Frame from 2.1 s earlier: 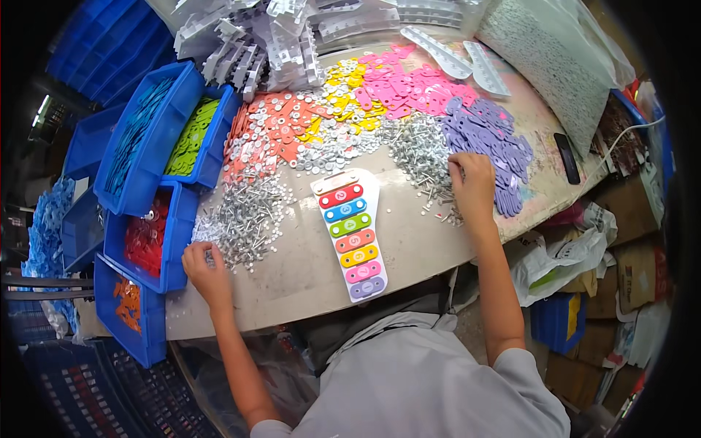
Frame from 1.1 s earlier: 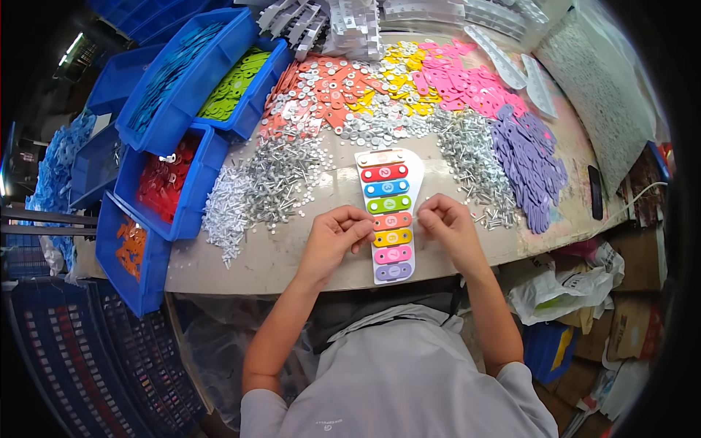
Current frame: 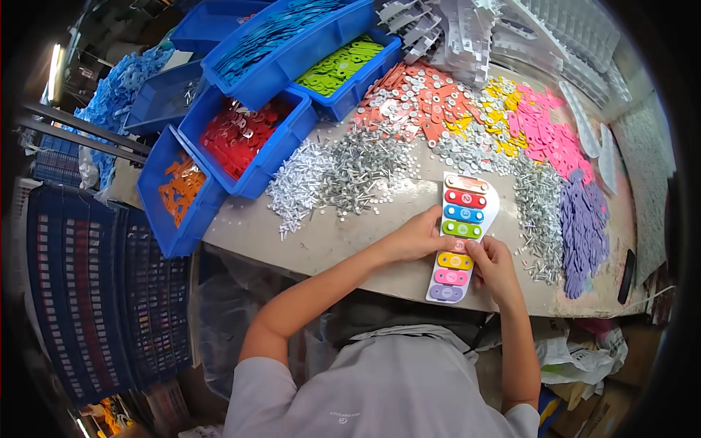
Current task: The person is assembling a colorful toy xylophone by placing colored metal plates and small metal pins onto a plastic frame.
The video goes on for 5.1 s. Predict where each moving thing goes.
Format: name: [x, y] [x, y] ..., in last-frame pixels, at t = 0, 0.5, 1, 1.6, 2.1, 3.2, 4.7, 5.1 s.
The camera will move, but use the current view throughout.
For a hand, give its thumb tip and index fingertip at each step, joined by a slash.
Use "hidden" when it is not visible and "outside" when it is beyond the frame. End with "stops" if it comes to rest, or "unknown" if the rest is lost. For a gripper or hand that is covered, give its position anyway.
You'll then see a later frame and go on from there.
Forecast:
left hand: [462, 243]/[462, 214] [355, 198]/[355, 192] [293, 204]/[290, 196] [406, 243]/[408, 233] [433, 255]/[436, 254] [456, 257]/[443, 229] [312, 213]/[310, 209] [387, 247]/[385, 242]
right hand: [469, 240]/[468, 255] [489, 251]/[484, 257] [542, 236]/[546, 235] [497, 252]/[497, 255] [464, 264]/[468, 271] [466, 256]/[470, 259] [557, 242]/[560, 240] [556, 244]/[559, 243]

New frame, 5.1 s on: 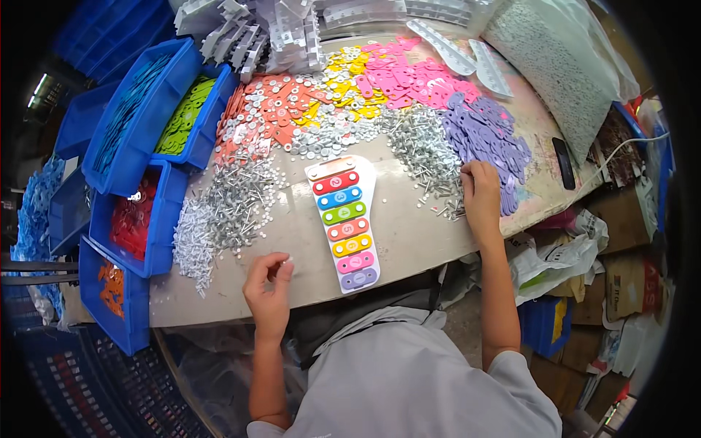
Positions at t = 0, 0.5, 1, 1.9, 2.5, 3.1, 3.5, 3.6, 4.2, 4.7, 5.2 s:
colorful toy xylophone: [346, 222] [346, 222] [346, 222] [347, 221] [346, 221] [349, 221] [349, 221] [349, 221] [349, 221] [350, 221] [357, 212]
left hand: [287, 264]/[284, 259] [312, 267]/[307, 261] [325, 264]/[329, 259] [351, 262]/[335, 238] [350, 261]/[342, 243] [225, 272]/[223, 270] [214, 269]/[211, 267] [211, 267]/[207, 265] [346, 285]/[350, 281] [355, 280]/[332, 253] [368, 268]/[347, 235]
right hand: [465, 175]/[467, 172] [466, 172]/[468, 169] [462, 172]/[465, 168] [372, 255]/[380, 255] [363, 259]/[372, 265] [479, 177]/[478, 169] [472, 176]/[473, 172] [471, 175]/[473, 173] [388, 270]/[391, 273] [380, 269]/[387, 261] [383, 260]/[382, 255]

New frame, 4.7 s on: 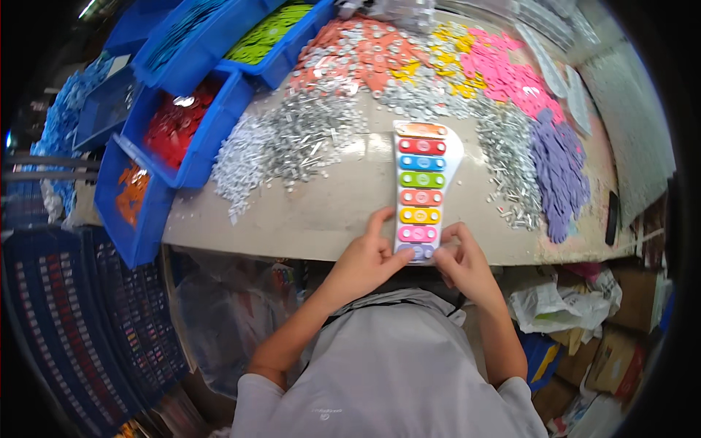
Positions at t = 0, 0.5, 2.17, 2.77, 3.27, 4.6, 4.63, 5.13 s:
white plastic xylophone frame: [543, 60] [543, 60] [543, 60] [543, 60] [540, 57] [420, 191] stops
left hand: [405, 252]/[388, 217] [422, 244]/[409, 204] [283, 294]/[282, 294] [312, 230]/[308, 224] [322, 221]/[322, 210] [406, 226]/[397, 188] [405, 223]/[396, 187] [323, 164]/[323, 157]
right hand: [433, 250]/[441, 244] [438, 242]/[436, 236] [395, 207]/[394, 206] [374, 219]/[376, 213] [536, 71]/[548, 69] [492, 151]/[491, 136] [490, 151]/[490, 136] [499, 159]/[502, 151]

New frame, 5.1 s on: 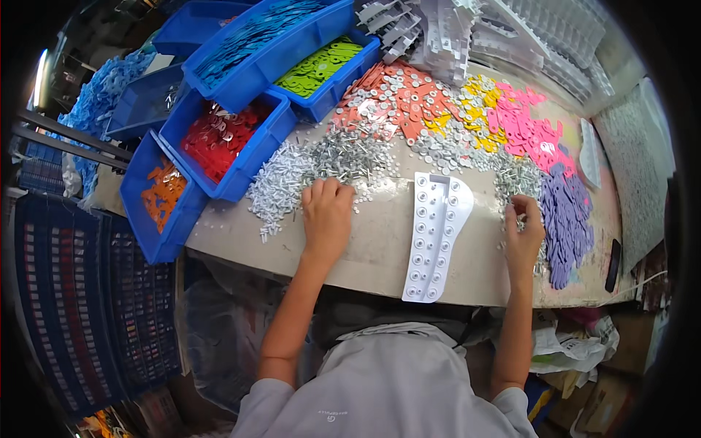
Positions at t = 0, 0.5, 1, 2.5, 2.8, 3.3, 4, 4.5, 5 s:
left hand: [352, 200]/[353, 194] [352, 191]/[350, 184] [420, 184]/[416, 178] [369, 181]/[360, 182] [371, 179]/[363, 182] [416, 217]/[413, 208] [430, 224]/[427, 220] [357, 208]/[357, 203] [370, 231]/[375, 222]
right hand: [509, 209]/[513, 201] [440, 184]/[444, 178] [438, 187]/[439, 181] [512, 223]/[510, 213] [456, 225]/[458, 216] [438, 222]/[436, 210] [516, 235]/[517, 231] [524, 234]/[523, 227] [434, 250]/[433, 235]

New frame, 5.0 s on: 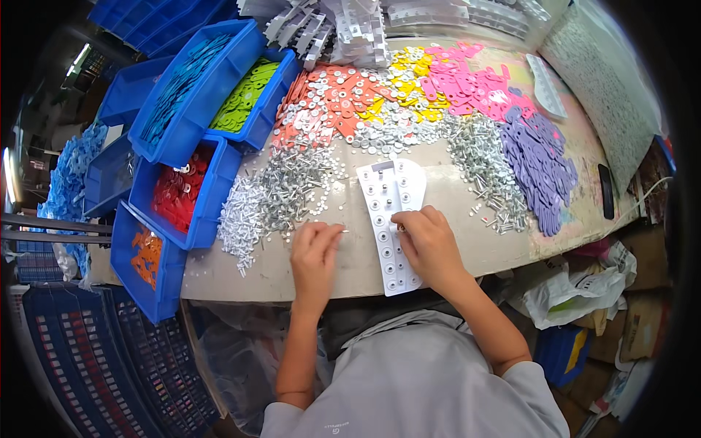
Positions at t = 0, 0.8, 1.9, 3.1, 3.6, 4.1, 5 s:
left hand: [335, 237]/[336, 227] [398, 249]/[394, 245] [371, 262]/[372, 257] [374, 200]/[364, 184] [391, 149]/[388, 149] [396, 156]/[396, 153] [374, 178]/[372, 173]
right hand: [404, 237]/[397, 223] [490, 196]/[491, 190] [405, 263]/[408, 259] [417, 238]/[412, 232] [411, 140]/[412, 137] [419, 157]/[418, 150] [412, 175]/[412, 170]

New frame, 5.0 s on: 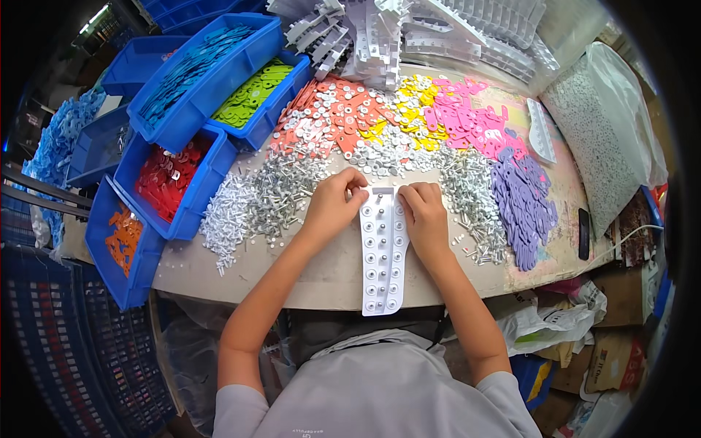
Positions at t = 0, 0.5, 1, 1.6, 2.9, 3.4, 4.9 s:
left hand: [365, 196]/[364, 191] [363, 187]/[360, 183] [367, 169]/[363, 165] [362, 169]/[359, 164] [365, 178]/[358, 177] [372, 169]/[370, 164] [370, 220]/[366, 215]
right hand: [403, 199]/[403, 194] [404, 198]/[405, 194] [422, 187]/[423, 185] [395, 176]/[394, 171] [404, 212]/[407, 209] [429, 175]/[428, 172] [404, 227]/[405, 222]

